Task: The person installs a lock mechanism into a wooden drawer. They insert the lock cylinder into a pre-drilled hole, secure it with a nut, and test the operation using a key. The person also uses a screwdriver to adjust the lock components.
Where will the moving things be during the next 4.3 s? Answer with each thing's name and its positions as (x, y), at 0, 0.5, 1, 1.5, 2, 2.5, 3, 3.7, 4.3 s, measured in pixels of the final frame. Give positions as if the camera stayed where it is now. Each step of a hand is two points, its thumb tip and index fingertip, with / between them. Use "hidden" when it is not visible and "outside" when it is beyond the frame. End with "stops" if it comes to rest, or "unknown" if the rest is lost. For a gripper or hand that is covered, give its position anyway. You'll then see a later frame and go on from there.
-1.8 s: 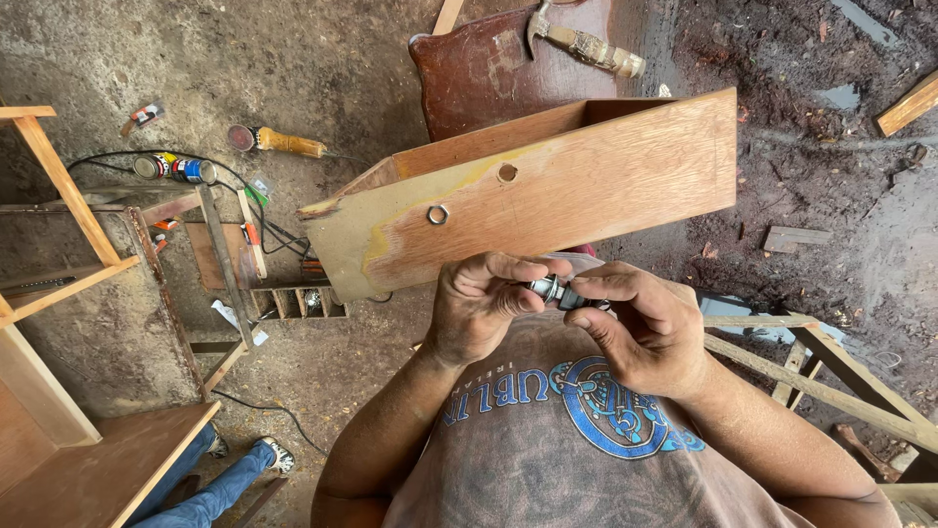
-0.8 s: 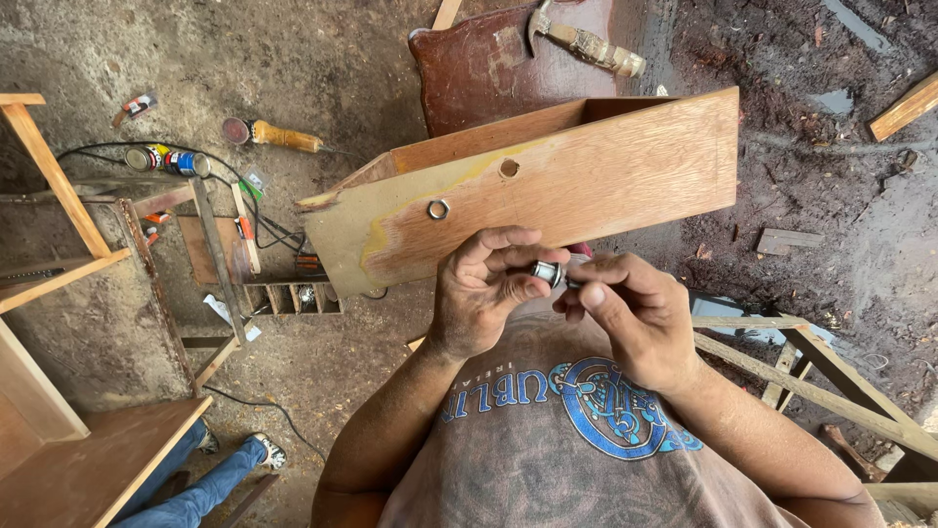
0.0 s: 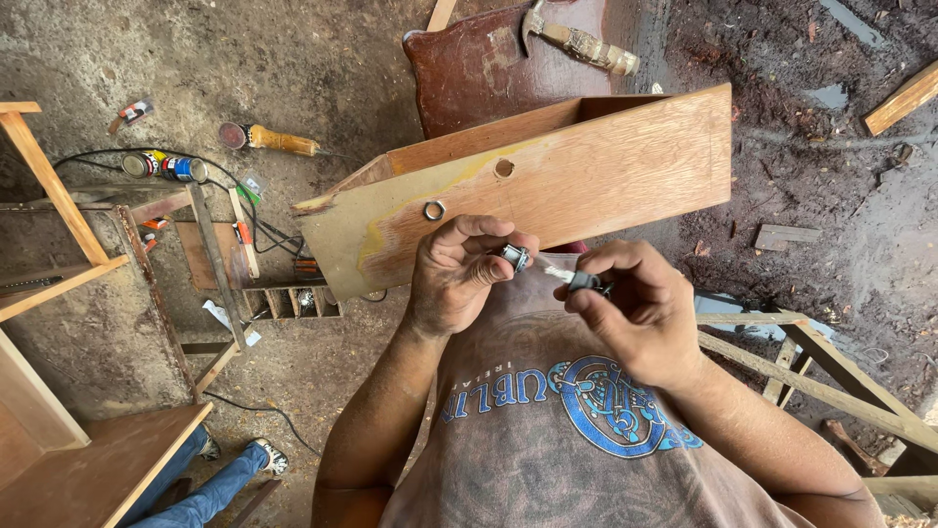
silver lock cylinder: (513, 257) (530, 263) (523, 228) (512, 194) (508, 195) (507, 189) (502, 182) (508, 181) (498, 185)
black-headed keys on a ring: (580, 280) (570, 255) (559, 223) (555, 196) (555, 200) (545, 195) (536, 171) hidden hidden
left hand: (504, 269)/(505, 230) (516, 259)/(528, 217) (521, 246)/(515, 235) (500, 202)/(496, 192) (500, 203)/(491, 188) (499, 200)/(494, 182) (495, 199)/(495, 180) (502, 198)/(499, 170) (493, 192)/(491, 182)
right hand: (578, 299)/(586, 272) (542, 279)/(547, 248) (534, 241)/(537, 228) (528, 205)/(531, 199) (523, 203)/(528, 196) (518, 196)/(524, 188) (522, 200)/(514, 172) (527, 200)/(519, 174) (536, 201)/(505, 177)

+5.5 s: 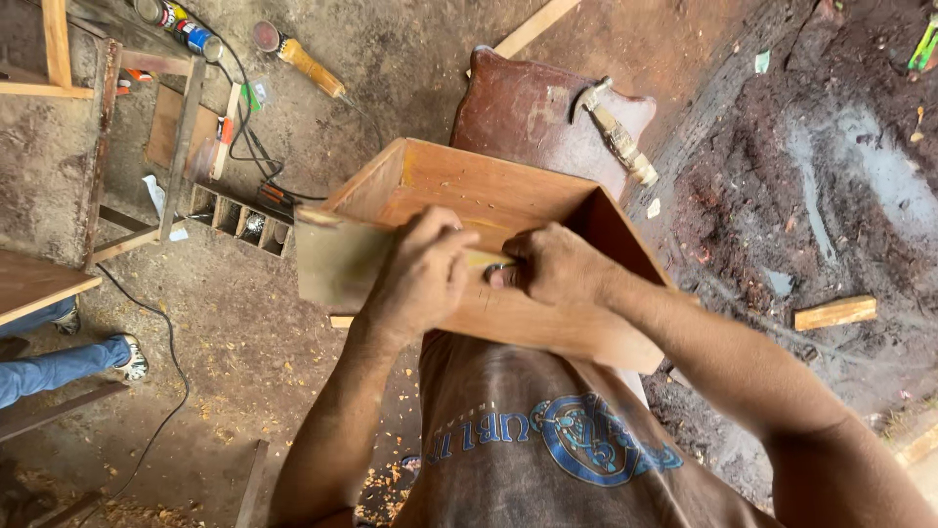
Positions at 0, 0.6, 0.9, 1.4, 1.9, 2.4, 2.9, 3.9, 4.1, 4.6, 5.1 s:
wooden drawer: (491, 246) (487, 241) (493, 234) (510, 176) (477, 237) (438, 277) (451, 268) (434, 291) (423, 299) (410, 318) (364, 351)
silver lock cylinder: (494, 274) (493, 289) (497, 297) (463, 316) (447, 283) (408, 312) (424, 296) (419, 287) (424, 289) (420, 299) (402, 320)
left hand: (462, 255)/(471, 232) (484, 291)/(473, 269) (488, 304)/(474, 283) (446, 318)/(443, 303) (432, 264)/(435, 259) (400, 272)/(400, 270) (420, 268)/(414, 259) (417, 273)/(418, 263) (423, 273)/(427, 264) (415, 276)/(425, 265) (416, 264)/(426, 258)
right hand: (491, 277)/(512, 260) (513, 286)/(525, 255) (614, 229)/(623, 241) (648, 224)/(649, 226) (635, 314)/(651, 296) (617, 374)/(634, 357) (626, 391)/(645, 373) (609, 394)/(629, 395) (609, 395)/(647, 392) (654, 404)/(656, 390) (491, 305)/(494, 291)

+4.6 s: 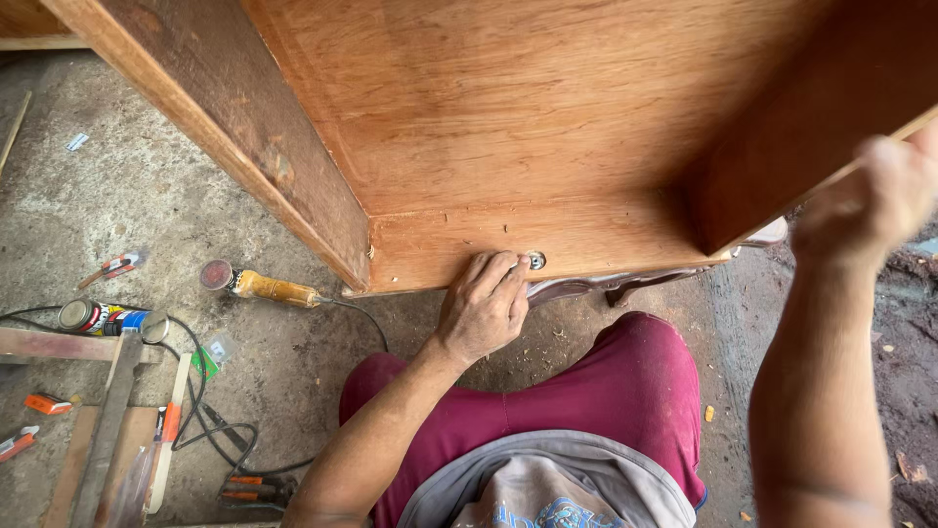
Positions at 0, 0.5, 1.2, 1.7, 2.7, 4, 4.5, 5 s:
wooden drawer: (513, 117) (512, 155) stops
silver lock cylinder: (535, 261) (521, 275) stops
metal hex nut: hidden (513, 245) (534, 279) (528, 284) (531, 273) (534, 274) (528, 273) (526, 273)
left hand: (523, 285)/(524, 262) (513, 252)/(519, 238) (518, 277)/(519, 271) (519, 281)/(519, 280) (523, 297)/(523, 284) (527, 298)/(530, 282) (520, 296)/(525, 284) (521, 274)/(521, 272)
right hand: (884, 161)/(867, 151) (609, 229)/(599, 203) (547, 294)/(550, 276) (548, 291)/(540, 278) (558, 299)/(540, 285) (548, 280)/(534, 266) (566, 290)/(566, 277) (607, 242)/(602, 223)

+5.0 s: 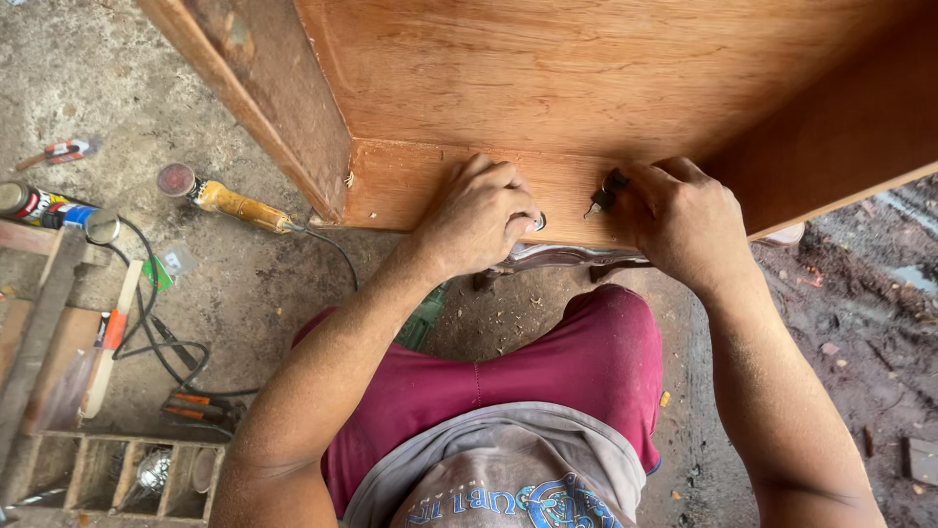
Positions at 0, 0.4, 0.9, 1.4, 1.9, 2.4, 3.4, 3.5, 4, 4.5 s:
black-headed keys on a ring: (607, 191) (609, 212) (574, 233) (574, 225) (576, 232) (582, 233) (594, 237) (591, 227) (598, 223) (601, 221)
metal hex nut: (538, 221) (540, 221) (540, 221) (542, 215) (540, 219) (542, 210) (550, 208) (550, 201) (545, 201) (539, 204)
left hand: (533, 222)/(532, 220) (537, 229)/(529, 220) (533, 223)/(530, 213) (536, 225)/(535, 212) (533, 224)/(538, 212) (533, 218)/(541, 210) (542, 214)/(538, 201) (543, 215)/(539, 202) (542, 210)/(542, 211) (528, 204)/(526, 205)
right hand: (629, 193)/(626, 171) (615, 219)/(611, 202) (571, 206)/(569, 205) (568, 202)/(574, 199) (574, 202)/(577, 203) (575, 200)/(573, 200) (585, 198)/(581, 200) (583, 197)/(576, 199) (589, 197)/(580, 202) (589, 195)/(581, 193)

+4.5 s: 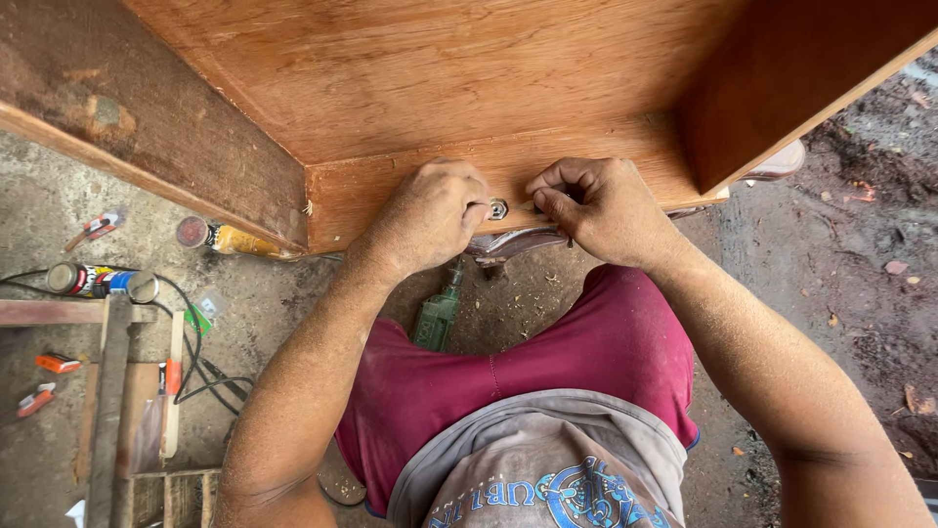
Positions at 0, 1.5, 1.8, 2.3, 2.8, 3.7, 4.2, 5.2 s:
black-headed keys on a ring: (557, 223) hidden hidden (535, 202) (524, 208) (547, 190) (550, 199) hidden
metal hex nut: (497, 210) (512, 207) (510, 209) (494, 219) (493, 222) (494, 213) (498, 211) (497, 239)
left hand: (486, 211)/(485, 212) (506, 213)/(507, 198) (496, 220)/(498, 211) (484, 242)/(490, 235) (480, 247)/(480, 227) (488, 228)/(498, 213) (494, 220)/(490, 216) (465, 262)/(491, 246)
right hand: (544, 197)/(537, 195) (529, 206)/(531, 197) (534, 204)/(530, 194) (537, 215)/(519, 197) (530, 220)/(515, 207) (533, 204)/(528, 189) (536, 213)/(527, 206) (507, 243)/(497, 231)

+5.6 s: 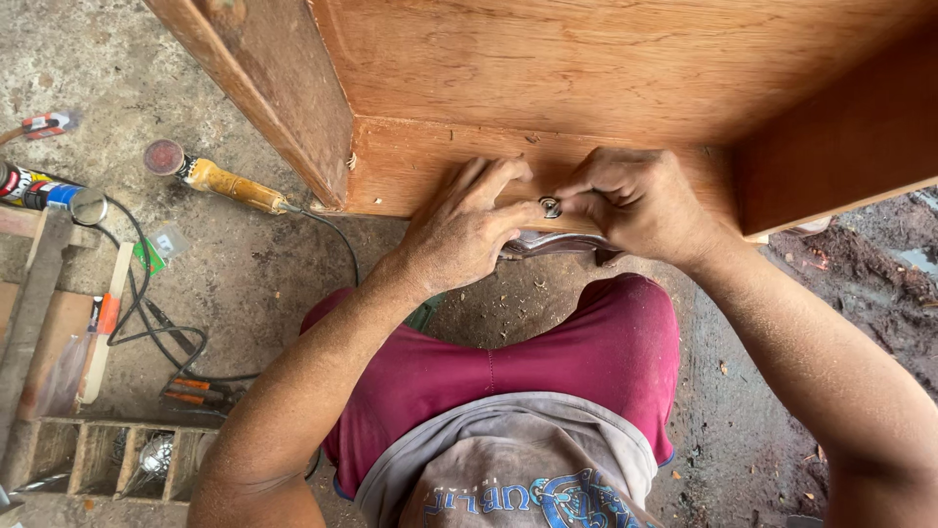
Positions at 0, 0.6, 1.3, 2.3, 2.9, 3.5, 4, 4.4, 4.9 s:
black-headed keys on a ring: hidden hidden (611, 185) hidden (600, 162) (605, 158) (609, 154) hidden hidden
metal hex nut: (550, 208) (550, 207) (551, 211) (563, 196) (543, 189) (540, 198) (542, 200) (548, 208) hidden
left hand: (518, 238)/(540, 217) (510, 231)/(538, 216) (520, 236)/(539, 220) (537, 228)/(542, 209) (523, 222)/(536, 201) (527, 230)/(536, 215) (527, 224)/(526, 215) (534, 233)/(517, 213) (535, 234)/(522, 206)
right hand: (570, 199)/(570, 192) (570, 211)/(559, 196) (580, 197)/(584, 184) (559, 177)/(561, 183) (578, 176)/(577, 169) (565, 203)/(564, 196) (580, 175)/(583, 170) (565, 210)/(551, 198) (558, 217)/(554, 189)

